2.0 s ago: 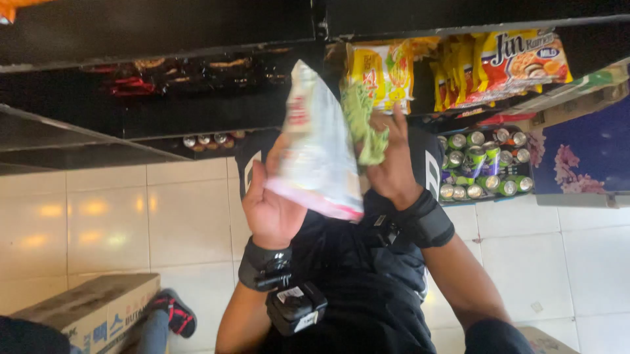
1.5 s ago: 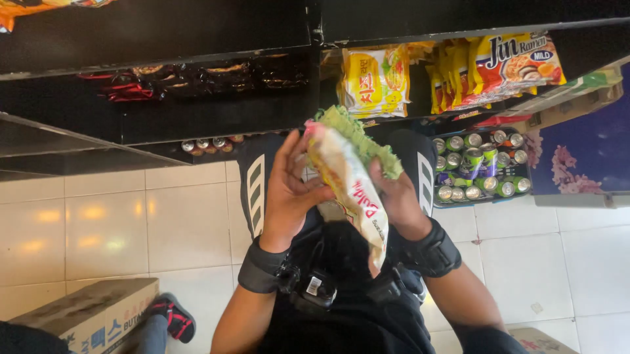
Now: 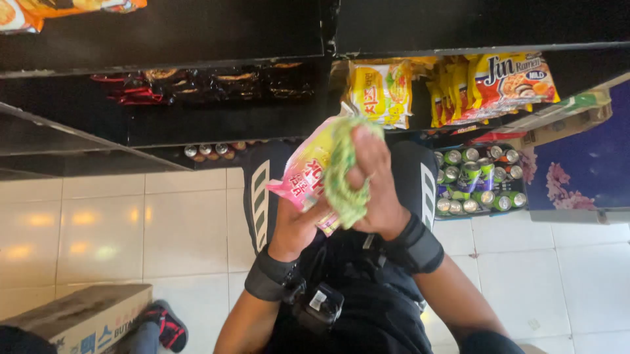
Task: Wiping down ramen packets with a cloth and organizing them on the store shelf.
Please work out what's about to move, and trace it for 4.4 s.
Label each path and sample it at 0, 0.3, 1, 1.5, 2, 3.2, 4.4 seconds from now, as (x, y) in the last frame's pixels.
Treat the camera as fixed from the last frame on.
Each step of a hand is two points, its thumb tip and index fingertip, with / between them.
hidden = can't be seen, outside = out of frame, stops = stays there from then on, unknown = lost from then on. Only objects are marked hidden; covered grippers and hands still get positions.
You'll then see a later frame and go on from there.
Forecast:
pink Buldak ramen packet: (313, 167) (328, 168) (348, 152) (324, 159) (355, 190) (315, 166) (318, 163)
green cleaning cloth: (345, 172) (414, 129) (311, 191) (397, 170) (449, 119) (348, 159) (353, 172)
left hand: (335, 196)/(319, 136) (332, 200)/(318, 151) (326, 204)/(328, 167) (308, 187)/(303, 149) (337, 213)/(346, 167) (334, 201)/(320, 154) (332, 197)/(331, 158)
right hand: (331, 200)/(340, 151) (449, 136)/(425, 116) (312, 224)/(308, 201) (401, 161)/(381, 142) (407, 136)/(416, 117) (345, 200)/(349, 165) (392, 173)/(393, 172)

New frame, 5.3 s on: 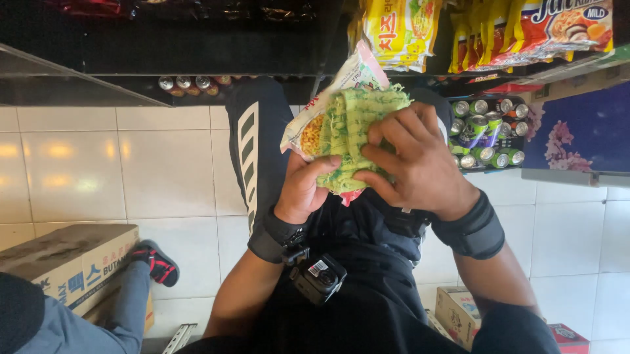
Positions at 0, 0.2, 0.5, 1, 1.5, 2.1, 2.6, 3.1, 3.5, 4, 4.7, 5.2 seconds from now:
pink Buldak ramen packet: (321, 123) (324, 124) (317, 118) (317, 119) (321, 120) (319, 129) (316, 127) (322, 127) (322, 122) (319, 118) (332, 120) (335, 123)
green cleaning cloth: (358, 136) (359, 137) (376, 137) (359, 129) (356, 131) (359, 138) (361, 136) (361, 140) (390, 136) (360, 136) (365, 120) (362, 129)
left hand: (335, 161)/(333, 113) (338, 162)/(336, 115) (328, 154)/(328, 109) (336, 144)/(330, 104) (331, 142)/(339, 114) (347, 157)/(344, 119) (343, 151)/(337, 112) (343, 152)/(344, 117) (340, 152)/(339, 117) (341, 144)/(333, 109) (333, 146)/(342, 119) (337, 144)/(338, 111)
right hand: (360, 180)/(367, 154) (372, 169)/(370, 152) (426, 114)/(420, 120) (363, 168)/(373, 150) (360, 169)/(363, 153) (374, 149)/(374, 149) (384, 150)/(391, 142) (364, 173)/(374, 158) (444, 104)/(421, 111) (348, 182)/(358, 167) (333, 188)/(363, 119) (347, 167)/(356, 139)

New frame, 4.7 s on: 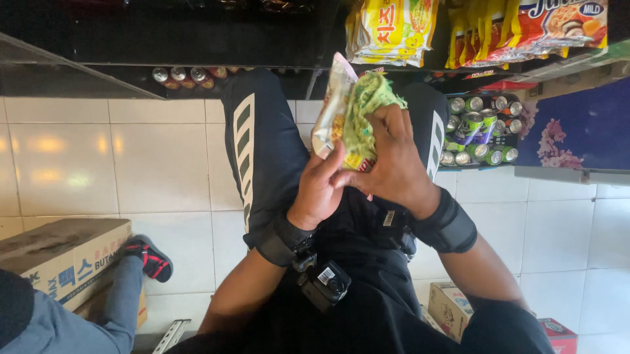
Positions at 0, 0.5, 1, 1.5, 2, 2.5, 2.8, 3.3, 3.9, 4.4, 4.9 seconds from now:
pink Buldak ramen packet: (334, 116) (337, 119) (325, 120) (366, 105) (326, 140) (344, 100) (350, 100) (323, 131) (323, 125) (366, 107) (384, 113)
green cleaning cloth: (367, 116) (364, 125) (397, 138) (348, 158) (395, 131) (345, 138) (341, 141) (355, 138) (346, 139) (330, 161) (339, 168)
left hand: (334, 142)/(344, 115) (338, 140)/(339, 107) (298, 122)/(317, 97) (335, 185)/(337, 120) (341, 183)/(336, 121) (332, 146)/(342, 117) (354, 153)/(355, 117) (339, 151)/(343, 122) (352, 157)/(337, 117) (351, 170)/(345, 125) (360, 194)/(362, 148)
right hand: (334, 185)/(365, 116) (348, 164)/(358, 136) (431, 127)/(402, 105) (365, 213)/(353, 182) (403, 152)/(398, 106) (344, 193)/(362, 153) (318, 214)/(347, 138) (355, 176)/(365, 131) (339, 188)/(342, 120) (341, 191)/(344, 136) (336, 196)/(331, 156)

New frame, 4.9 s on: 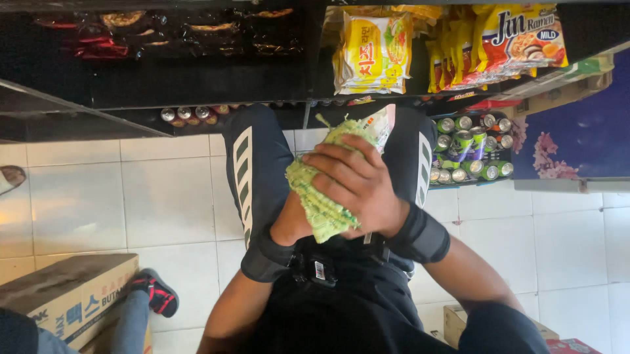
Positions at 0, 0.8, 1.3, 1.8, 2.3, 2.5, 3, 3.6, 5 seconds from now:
pink Buldak ramen packet: (364, 133) (311, 138) (329, 138) (344, 140) (316, 147) (311, 124) (304, 124) (311, 113) (322, 137)
green cleaning cloth: (325, 185) (392, 153) (416, 138) (415, 130) (387, 150) (437, 140) (349, 143) (326, 184) (328, 214)
left hand: (350, 209)/(347, 166) (315, 171)/(316, 115) (331, 175)/(325, 132) (360, 179)/(358, 149) (332, 184)/(323, 144) (282, 147)/(289, 114) (277, 132)/(310, 113) (259, 143)/(299, 113) (293, 146)/(334, 135)
right hand: (323, 211)/(316, 174) (380, 168)/(373, 138) (414, 172)/(410, 135) (396, 170)/(399, 124) (386, 170)/(385, 140) (424, 154)/(429, 121) (340, 190)/(340, 148) (337, 216)/(326, 172) (363, 261)/(328, 209)

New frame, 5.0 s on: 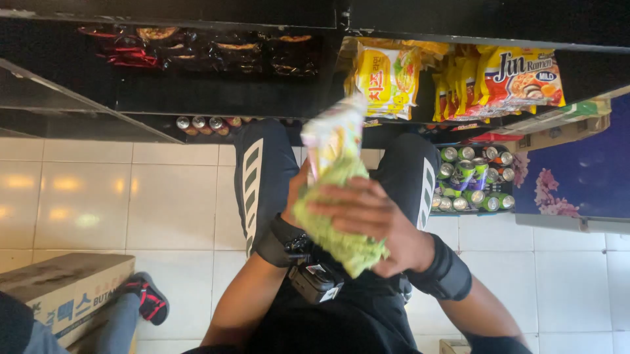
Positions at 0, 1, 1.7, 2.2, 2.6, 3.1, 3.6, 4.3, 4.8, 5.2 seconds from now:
pink Buldak ramen packet: (335, 149) (343, 143) (340, 160) (333, 164) (337, 178) (344, 159) (331, 161) (312, 124) (300, 109) (297, 103)
green cleaning cloth: (340, 216) (381, 167) (461, 147) (373, 146) (365, 144) (454, 176) (394, 148) (344, 157) (328, 154) (305, 197)
left hand: (308, 156)/(346, 149) (325, 145)/(322, 128) (320, 188)/(324, 151) (342, 203)/(335, 144) (347, 206)/(343, 160) (340, 201)/(339, 156) (327, 204)/(327, 178) (273, 143)/(301, 118) (252, 130)/(290, 107) (242, 131)/(281, 108)
right hand: (370, 261)/(339, 212) (370, 186)/(391, 147) (450, 156)/(456, 132) (352, 177)/(366, 128) (354, 178)/(359, 134) (449, 211)/(422, 157) (400, 156)/(400, 120) (343, 203)/(335, 166) (336, 189)/(333, 163) (333, 218)/(311, 208)

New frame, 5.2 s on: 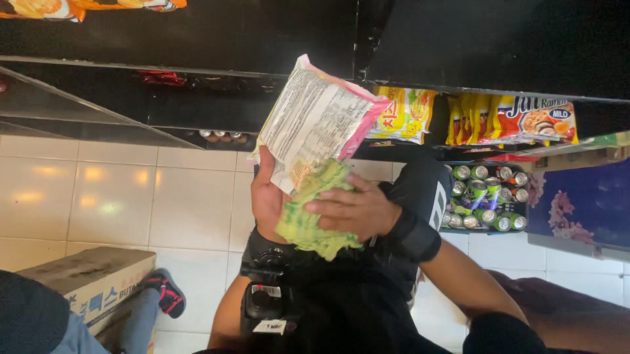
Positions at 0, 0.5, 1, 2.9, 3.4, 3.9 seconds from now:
pink Buldak ramen packet: (317, 123) (308, 130) (299, 143) outside outside outside
green cleaning cloth: (318, 208) (310, 189) (302, 211) outside outside outside
left hand: (262, 147)/(301, 126) (245, 161)/(286, 124) (206, 187)/(271, 140) (596, 11)/outside outside outside
right hand: (344, 231)/(323, 221) (321, 215)/(325, 168) (322, 241)/(304, 220) outside unknown

